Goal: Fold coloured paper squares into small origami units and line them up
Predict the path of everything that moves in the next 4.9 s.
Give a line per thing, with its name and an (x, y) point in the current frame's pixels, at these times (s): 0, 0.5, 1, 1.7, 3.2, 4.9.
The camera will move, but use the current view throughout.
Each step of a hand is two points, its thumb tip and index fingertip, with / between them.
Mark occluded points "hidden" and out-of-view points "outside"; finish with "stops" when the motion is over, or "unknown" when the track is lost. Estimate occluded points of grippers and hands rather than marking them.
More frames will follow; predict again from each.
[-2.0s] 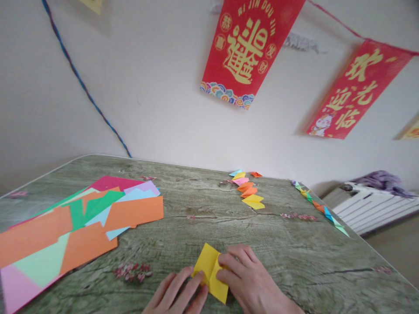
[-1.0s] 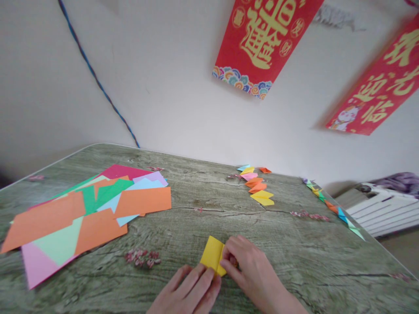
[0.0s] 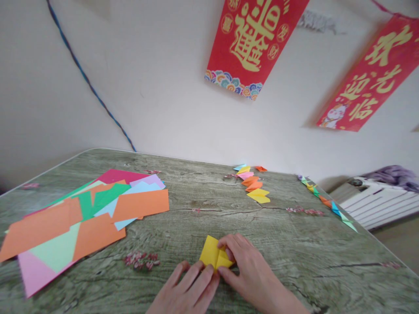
left hand: (211, 290)/(217, 275) (208, 290)/(216, 276) (212, 287)/(218, 273) (209, 264)/(209, 271) (205, 258)/(217, 255) unknown
right hand: (227, 267)/(219, 254) (240, 254)/(229, 239) (226, 266)/(220, 267) (225, 275)/(225, 281) (226, 289)/(223, 287) (225, 259)/(218, 258)

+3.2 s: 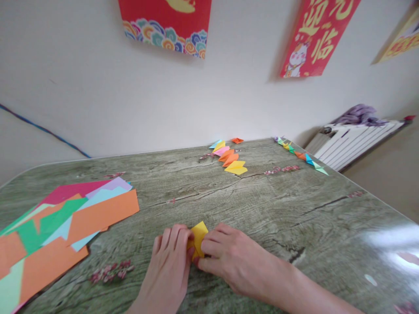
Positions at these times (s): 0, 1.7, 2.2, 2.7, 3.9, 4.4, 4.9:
yellow origami paper: (198, 238) (192, 244) (193, 245) (193, 246) (194, 246) (194, 248) (191, 246)
right hand: (205, 270)/(203, 270) (202, 243)/(194, 244) (204, 249)/(203, 248) (205, 244)/(200, 245) (207, 254)/(200, 250) (215, 248)/(187, 253) (194, 260)/(177, 254)

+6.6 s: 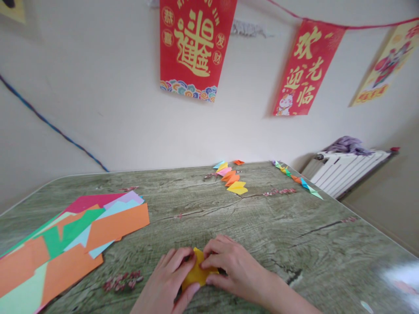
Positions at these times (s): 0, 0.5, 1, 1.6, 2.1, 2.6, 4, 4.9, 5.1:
yellow origami paper: (198, 271) (197, 273) (197, 268) (197, 265) (198, 266) (199, 266) (198, 258) stops
left hand: (194, 283)/(200, 264) (193, 269)/(195, 269) (190, 264)/(194, 259) (190, 260)/(197, 252) (184, 262)/(195, 247) (189, 266)/(189, 258) (187, 263)/(193, 256) (185, 262)/(193, 260) (185, 262)/(194, 259)
right hand: (206, 282)/(201, 272) (202, 258)/(203, 263) (202, 248)/(202, 257) (205, 258)/(197, 249) (219, 253)/(204, 244) (200, 285)/(202, 260) (210, 256)/(202, 251) (208, 255)/(210, 260) (207, 254)/(210, 258)

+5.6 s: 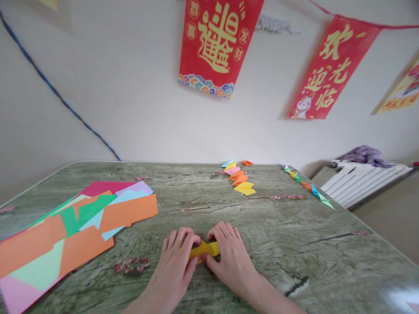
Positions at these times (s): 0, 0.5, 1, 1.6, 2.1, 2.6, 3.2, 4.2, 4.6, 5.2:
yellow origami paper: (205, 250) (205, 252) (202, 255) (200, 250) (211, 243) (209, 253) (210, 248) (216, 262) (213, 248) (205, 255)
left hand: (191, 256)/(201, 250) (190, 259)/(199, 256) (192, 261)/(198, 255) (193, 251)/(198, 249) (212, 243)/(211, 230) (209, 251)/(210, 240) (210, 264)/(214, 250) (207, 264)/(203, 240) (202, 254)/(205, 269) (201, 253)/(203, 262)
right hand: (209, 252)/(209, 244) (218, 248)/(218, 236) (207, 260)/(203, 250) (205, 256)/(205, 253) (215, 245)/(212, 244) (207, 264)/(208, 248) (215, 257)/(208, 249) (220, 259)/(208, 255) (224, 255)/(209, 240) (215, 263)/(207, 266)

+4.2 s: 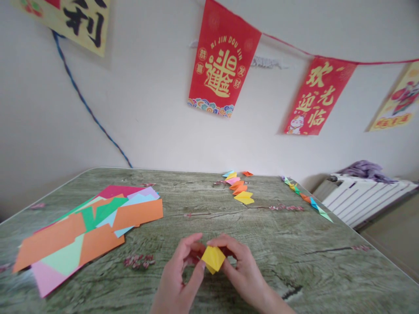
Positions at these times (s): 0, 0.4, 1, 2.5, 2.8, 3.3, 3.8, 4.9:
yellow origami paper: (213, 259) (211, 247) (204, 252) (211, 252) (211, 252) (212, 254) (206, 255) (209, 246)
left hand: (205, 259)/(203, 239) (201, 249)/(203, 264) (201, 248)/(202, 258) (203, 257)/(207, 261) (209, 260)/(212, 262) (212, 262)/(213, 263) (204, 253)/(201, 246) (207, 255)/(206, 237)
right hand: (217, 257)/(206, 252) (221, 255)/(208, 239) (213, 260)/(205, 262) (221, 263)/(220, 258) (220, 258)/(217, 259) (220, 258)/(216, 257) (222, 255)/(214, 250) (218, 254)/(212, 245)

